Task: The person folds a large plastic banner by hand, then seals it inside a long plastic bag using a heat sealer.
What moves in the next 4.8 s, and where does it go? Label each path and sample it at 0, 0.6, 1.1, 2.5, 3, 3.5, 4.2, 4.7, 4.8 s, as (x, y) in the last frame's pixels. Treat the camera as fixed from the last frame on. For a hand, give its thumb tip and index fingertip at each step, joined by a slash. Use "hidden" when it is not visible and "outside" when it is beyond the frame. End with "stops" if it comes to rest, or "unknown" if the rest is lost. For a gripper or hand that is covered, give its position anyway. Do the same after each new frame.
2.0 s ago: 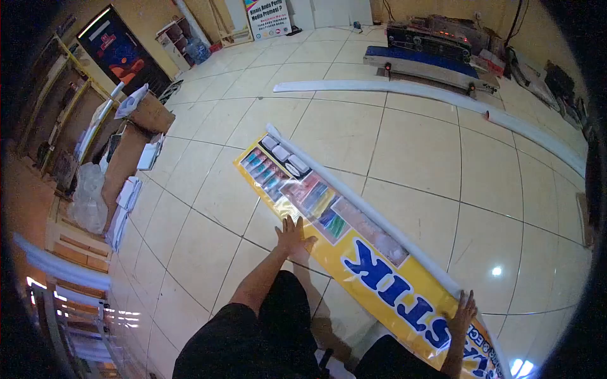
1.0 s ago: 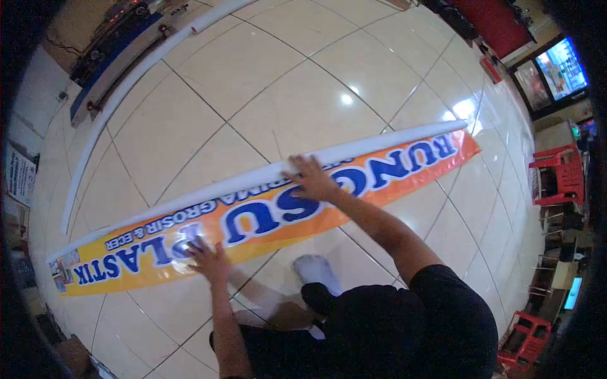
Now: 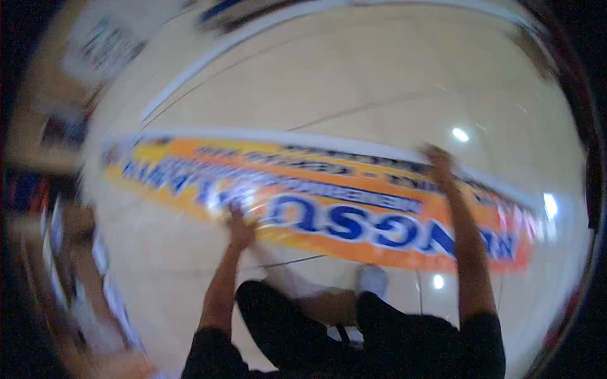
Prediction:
large yellow-orange printed banner: (318, 199) (312, 197) (395, 195) (363, 189) (368, 189) (328, 183) (290, 170) (229, 164) (227, 161)
left hand: (258, 221)/(236, 204) (244, 221)/(224, 215) (395, 248)/(400, 233) (419, 242)/(425, 233) (428, 228)/(426, 222) (379, 227)/(381, 220) (280, 211)/(283, 205) (254, 203)/(259, 185) (215, 192)/(218, 181)
right hand: (421, 168)/(422, 151) (427, 172)/(421, 159) (452, 243)/(452, 231) (510, 231)/(514, 228) (492, 225)/(491, 223) (483, 232)/(483, 208) (450, 205)/(452, 204) (355, 194)/(351, 190) (366, 185)/(364, 180)

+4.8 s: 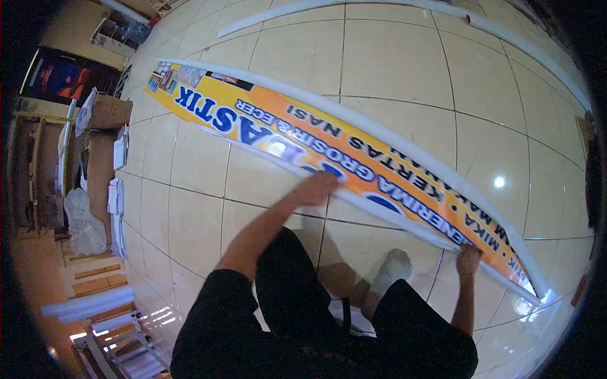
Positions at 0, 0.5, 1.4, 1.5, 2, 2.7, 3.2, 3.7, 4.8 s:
large yellow-orange printed banner: (356, 163) (325, 137) (252, 99) (248, 95) (212, 89) (256, 103) (233, 96) (214, 99) (200, 89)
left hand: (332, 195)/(339, 183) (265, 142)/(269, 140) (218, 123)/(224, 116) (212, 121)/(220, 112) (157, 104)/(160, 100) (166, 95)/(169, 91) (175, 96)/(179, 91) (167, 104)/(171, 100) (169, 79)/(170, 71)
right hand: (463, 252)/(464, 246) (382, 209)/(384, 186) (242, 130)/(242, 119) (250, 130)/(250, 122) (256, 136)/(258, 129) (196, 107)/(197, 103) (225, 124)/(230, 121) (227, 144)/(228, 139) (201, 112)/(204, 110)

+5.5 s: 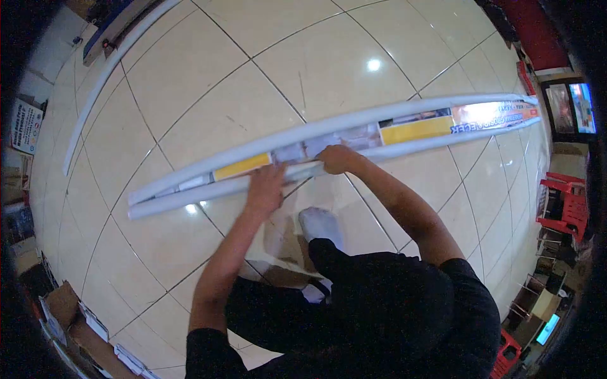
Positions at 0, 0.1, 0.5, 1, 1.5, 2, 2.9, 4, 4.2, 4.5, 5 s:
large yellow-orange printed banner: (379, 137) (379, 138) (349, 156) (290, 181) (237, 205) (222, 209) (292, 171) (223, 185) (185, 196) (174, 208) (249, 182)
left hand: (281, 190)/(282, 167) (289, 191)/(285, 170) (155, 243)/(155, 233) (216, 227)/(214, 216) (182, 245)/(180, 233) (206, 241)/(207, 224) (198, 230)/(198, 222) (208, 232)/(203, 217) (213, 231)/(205, 218) (188, 237)/(183, 223) (288, 214)/(287, 198)
right hand: (326, 165)/(318, 161) (319, 178)/(307, 172) (394, 162)/(391, 156) (324, 190)/(309, 179) (419, 156)/(412, 149) (274, 171)/(261, 161) (385, 211)/(376, 184) (323, 219)/(306, 194) (299, 213)/(294, 204) (363, 179)/(360, 173) (332, 202)/(324, 189)

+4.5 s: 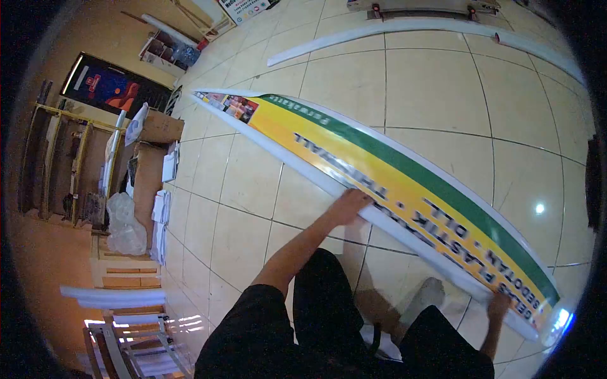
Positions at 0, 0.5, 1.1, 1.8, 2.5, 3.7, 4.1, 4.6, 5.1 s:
large yellow-orange printed banner: (370, 182) (444, 225) (475, 254) (511, 266) (528, 276) (517, 275) (515, 286) (545, 293) (551, 279)
left hand: (362, 214)/(372, 201) (447, 276)/(459, 265) (438, 278)/(444, 262) (380, 121)/(369, 101) (434, 222)/(448, 196) (470, 293)/(485, 279) (481, 302)/(491, 287) (498, 291)/(510, 274) (525, 247)/(524, 233)
right hand: (494, 298)/(496, 292) (472, 295)/(478, 282) (472, 302)/(479, 282) (514, 334)/(524, 325) (494, 274)/(501, 254) (515, 311)/(517, 298) unknown

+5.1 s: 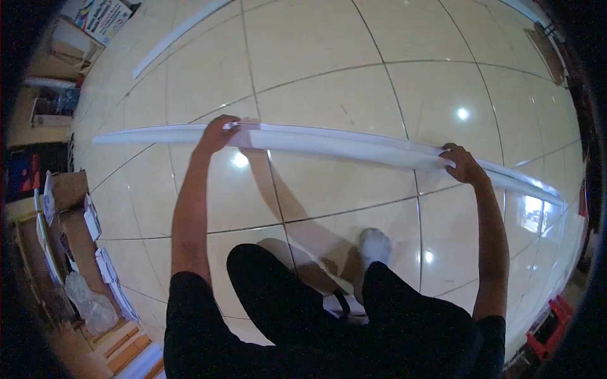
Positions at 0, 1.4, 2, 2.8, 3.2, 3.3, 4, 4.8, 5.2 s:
large yellow-orange printed banner: (322, 144) (321, 100) (377, 23) outside outside outside outside outside outside
left hand: (241, 130)/(238, 120) (218, 158)/(213, 142) (331, 40)/(330, 24) outside outside outside outside outside outside
right hand: (449, 172)/(443, 155) (375, 69)/(392, 58) (421, 41)/(438, 39) (422, 43)/(435, 43) stops

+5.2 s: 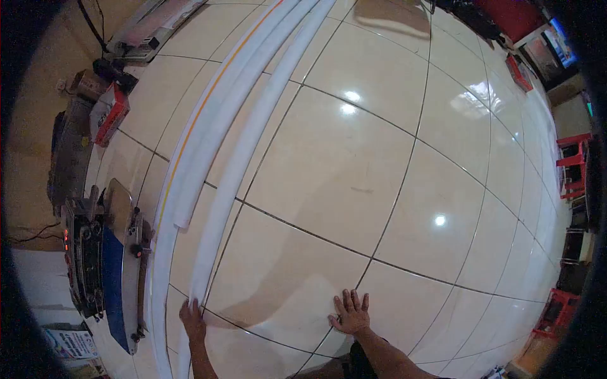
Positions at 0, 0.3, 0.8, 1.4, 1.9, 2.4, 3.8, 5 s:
large yellow-orange printed banner: (216, 216) (216, 211) (246, 182) (225, 246) (204, 260) (203, 279) stops
short white banner roll with red inside: (232, 95) (232, 95) (232, 95) (232, 95) (232, 95) (232, 95) (245, 96) (249, 26)
left hand: (196, 312)/(192, 300) (192, 309)/(187, 298) (269, 163)/(261, 147) (217, 295)/(207, 283) (197, 300)/(181, 296) (194, 342)/(194, 353) (196, 342)/(192, 354) (306, 339)/(293, 345)
right hand: (331, 317)/(336, 297) (330, 317)/(337, 297) (330, 317)/(336, 297) (333, 313)/(338, 294) (332, 312)/(336, 294) (335, 318)/(337, 292) (174, 199)/(180, 201) (160, 121)/(154, 114)

